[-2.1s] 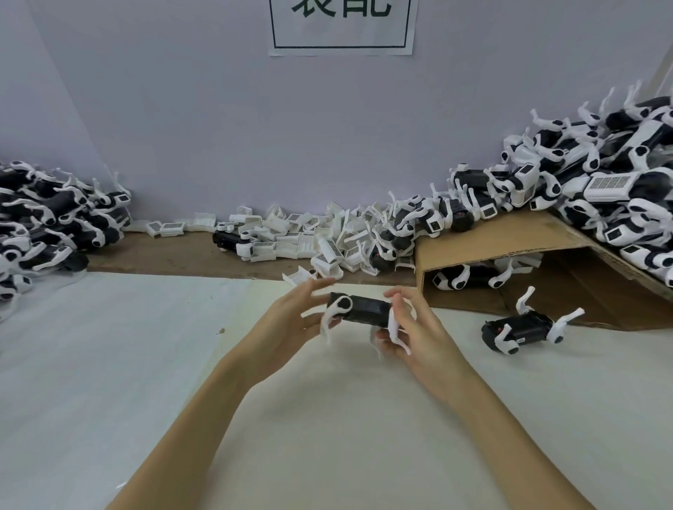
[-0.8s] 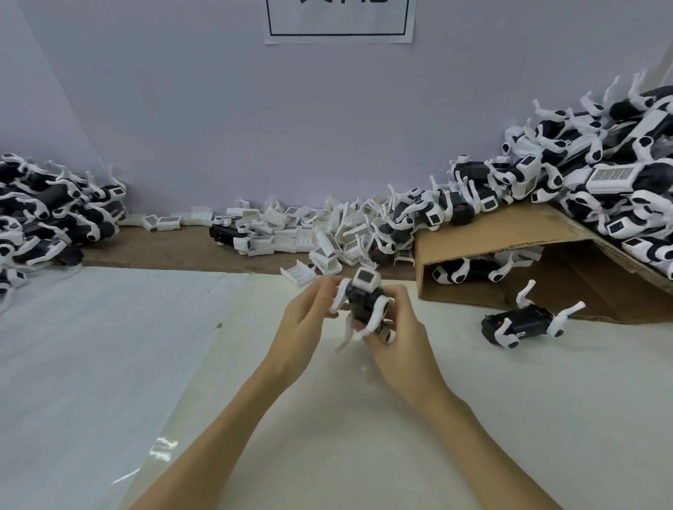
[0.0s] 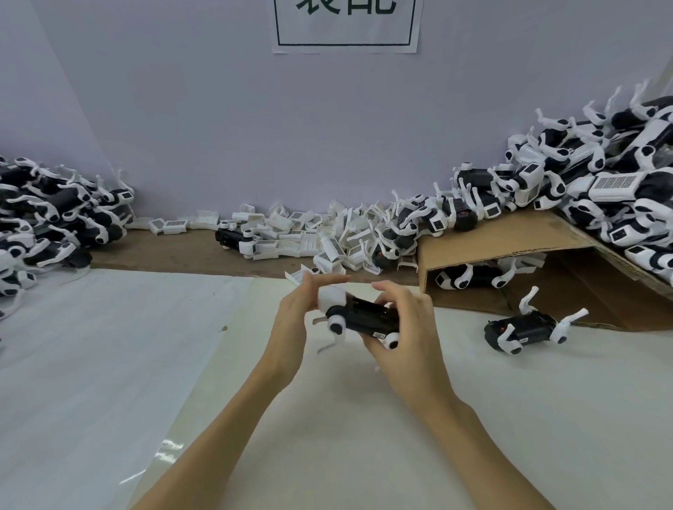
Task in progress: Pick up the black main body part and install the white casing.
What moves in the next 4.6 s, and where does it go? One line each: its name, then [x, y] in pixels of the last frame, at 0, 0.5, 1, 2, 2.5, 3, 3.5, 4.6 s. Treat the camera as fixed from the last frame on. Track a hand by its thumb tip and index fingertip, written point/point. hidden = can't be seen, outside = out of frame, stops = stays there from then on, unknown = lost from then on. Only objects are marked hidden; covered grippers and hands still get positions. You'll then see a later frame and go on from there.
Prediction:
black robot dog body with white legs: [361, 317] [313, 322] [304, 316] [259, 299] [292, 310] [318, 323] [328, 326] [339, 338]
white casing with grille: [300, 277] [300, 277] [300, 277] [313, 279] [373, 305] [378, 315] [342, 304] [342, 331]
left hand: [306, 270]/[348, 280] [254, 261]/[308, 293] [240, 259]/[303, 291] [227, 286]/[244, 297] [259, 284]/[274, 299] [285, 284]/[306, 308] [286, 268]/[318, 300] [340, 304]/[341, 296]
right hand: [359, 334]/[371, 287] [331, 349]/[343, 310] [318, 346]/[337, 304] [318, 295]/[313, 279] [374, 317]/[383, 295] [377, 313]/[385, 304] [359, 312]/[366, 311] [343, 330]/[337, 319]

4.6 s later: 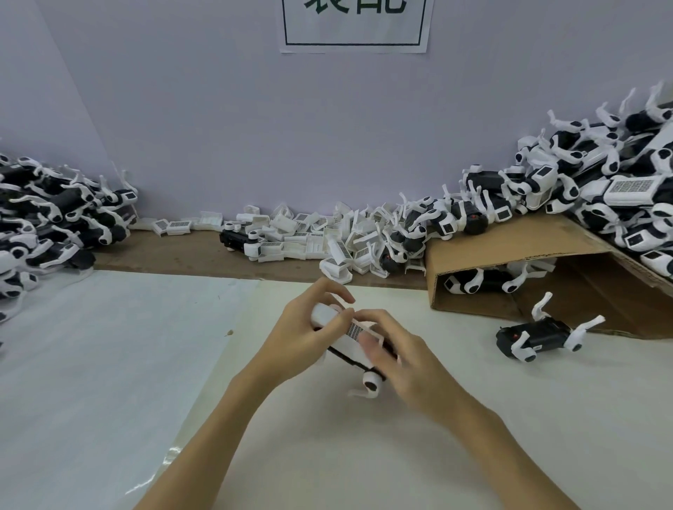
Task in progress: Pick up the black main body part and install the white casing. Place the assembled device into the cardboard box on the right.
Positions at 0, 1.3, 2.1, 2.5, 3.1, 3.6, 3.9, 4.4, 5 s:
black robot dog body with white legs: [352, 347] [367, 328] [362, 328] [349, 336] [409, 237] [569, 187] stops
white casing with grille: [353, 339] [370, 334] [367, 329] [340, 331] [416, 228] hidden hidden hidden hidden
black robot dog body with white legs: [238, 242] [238, 242] [238, 242] [238, 242] [238, 242] [238, 242] [238, 242] [238, 242] [267, 248]
left hand: [351, 310]/[352, 302] [365, 328]/[360, 312] [362, 328]/[352, 306] [323, 278]/[339, 313] [290, 273]/[320, 277] [318, 305]/[319, 316] [264, 286]/[257, 289] [164, 252]/[148, 225] [293, 268]/[285, 240]
right hand: [355, 337]/[347, 325] [367, 335]/[375, 327] [362, 356]/[370, 306] [346, 356]/[360, 311] [435, 244]/[412, 260] [347, 318]/[348, 303] [308, 305]/[311, 294] [320, 298]/[313, 303] [325, 298]/[315, 303]

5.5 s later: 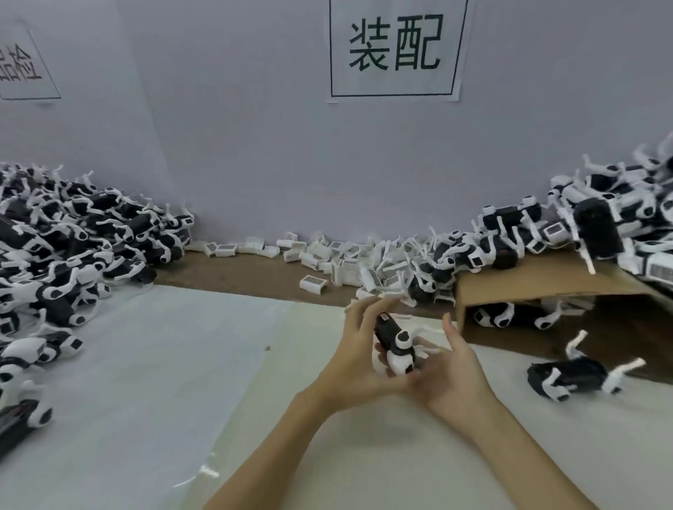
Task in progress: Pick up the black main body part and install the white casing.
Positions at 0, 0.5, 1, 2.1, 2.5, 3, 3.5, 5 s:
black robot dog body with white legs: [394, 342] [429, 329] [402, 335] [391, 333] [390, 348] [384, 359] [357, 363] [310, 335]
left hand: [416, 372]/[399, 297] [389, 340]/[397, 320] [359, 317]/[372, 332] [368, 315]/[376, 292] [350, 305]/[381, 304] [353, 298]/[376, 327] [300, 291]/[347, 337] [286, 289]/[300, 315]
right hand: [442, 311]/[391, 331] [425, 320]/[410, 321] [405, 339]/[422, 307] [455, 309]/[385, 329] [411, 341]/[380, 350] [374, 390]/[385, 331] [354, 397]/[376, 353] [350, 304]/[337, 299]

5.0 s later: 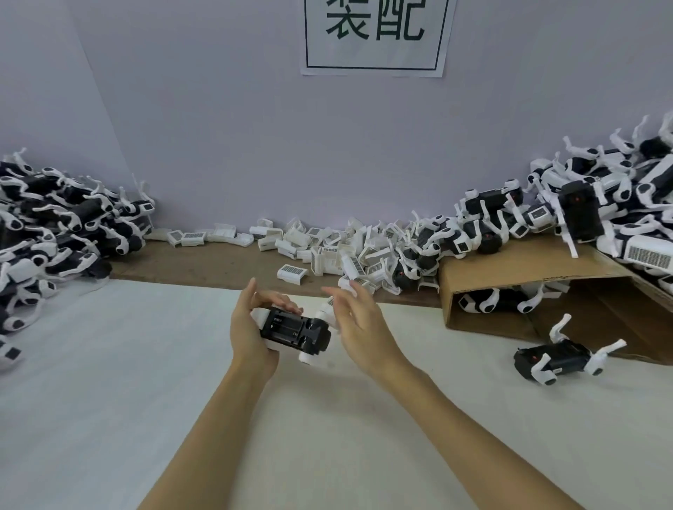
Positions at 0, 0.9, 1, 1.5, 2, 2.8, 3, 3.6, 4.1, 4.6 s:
black robot dog body with white legs: [292, 330] [329, 339] [332, 343] [355, 348] [368, 352] [371, 350] [379, 347] [388, 346] [381, 346] [392, 339]
white casing with grille: [346, 287] [395, 339] [406, 333] [421, 323] [417, 313] [379, 346] [390, 345] [392, 334] [394, 344] [401, 344]
left hand: [264, 281]/[281, 309] [292, 283]/[315, 321] [298, 285]/[320, 324] [324, 281]/[347, 317] [342, 287]/[363, 319] [358, 294]/[374, 319] [390, 314]/[393, 310] [414, 350]/[396, 326] [383, 339]/[373, 307] [390, 337]/[381, 306]
right hand: [336, 295]/[321, 290] [407, 330]/[396, 321] [414, 322]/[398, 311] [442, 301]/[398, 313] [411, 324]/[410, 293] [366, 374]/[371, 334] [376, 373]/[389, 346] [383, 358]/[389, 343] [399, 352]/[387, 330] [390, 360]/[402, 332]

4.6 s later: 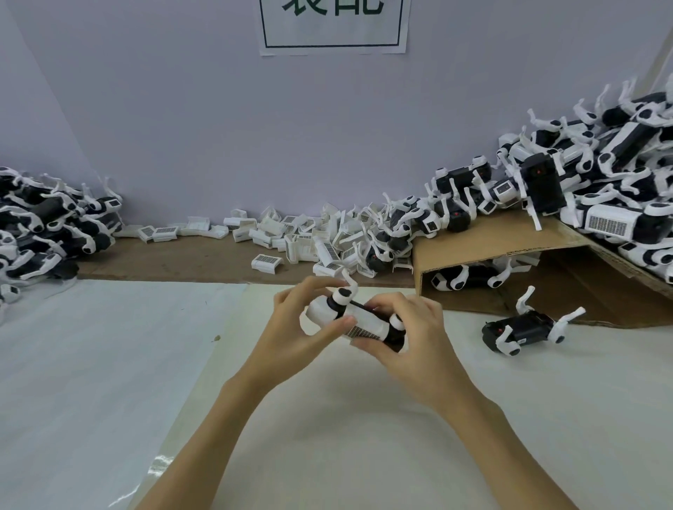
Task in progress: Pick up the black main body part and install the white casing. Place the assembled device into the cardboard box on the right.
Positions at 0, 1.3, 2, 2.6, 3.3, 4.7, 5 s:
black robot dog body with white legs: [361, 321] [510, 120] hidden hidden [614, 335] stops
black robot dog body with white legs: [54, 268] [54, 268] [54, 268] [58, 258] [328, 298] [364, 305] [370, 311]
left hand: [353, 319]/[345, 288] [253, 259]/[292, 268] [192, 254]/[193, 269] [99, 273]/[91, 268] [327, 309]/[305, 308] [367, 327]/[351, 263] [382, 345]/[347, 267]
right hand: [353, 341]/[366, 313] [530, 147]/[484, 168] [283, 283]/[264, 286] [273, 281]/[251, 287] [361, 317]/[367, 292] [391, 291]/[360, 329] [363, 327]/[357, 322]

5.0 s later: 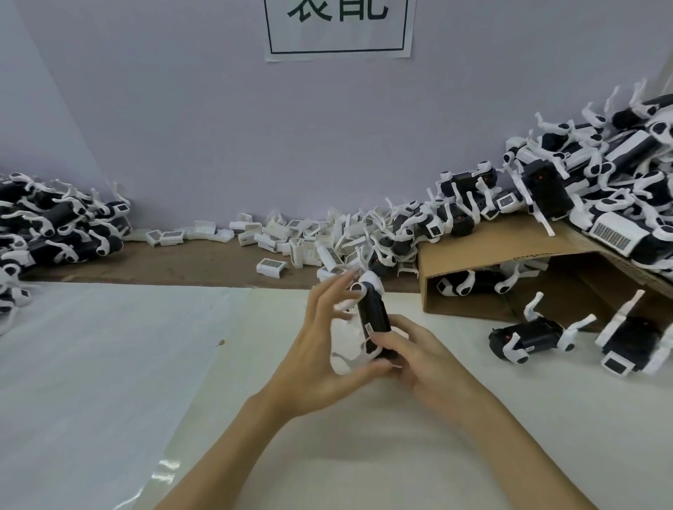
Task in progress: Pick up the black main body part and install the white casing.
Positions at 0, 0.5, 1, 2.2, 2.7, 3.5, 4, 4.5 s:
black robot dog body with white legs: [373, 318] [346, 315] [376, 336] [300, 339] [309, 332] [249, 310] [275, 322] [285, 326]
white casing with grille: [322, 298] [322, 298] [322, 298] [322, 298] [322, 298] [322, 298] [339, 310] [359, 324]
left hand: [385, 353]/[350, 273] [321, 285]/[334, 293] [383, 343]/[374, 296] [243, 283]/[282, 314] [291, 278]/[312, 303] [214, 283]/[246, 294] [239, 283]/[265, 300] [252, 284]/[276, 302]
right hand: [367, 333]/[361, 328] [370, 331]/[356, 325] [358, 361]/[351, 327] [330, 366]/[336, 310] [339, 315]/[337, 355] [317, 314]/[312, 296] [342, 334]/[318, 317] [359, 335]/[364, 323]

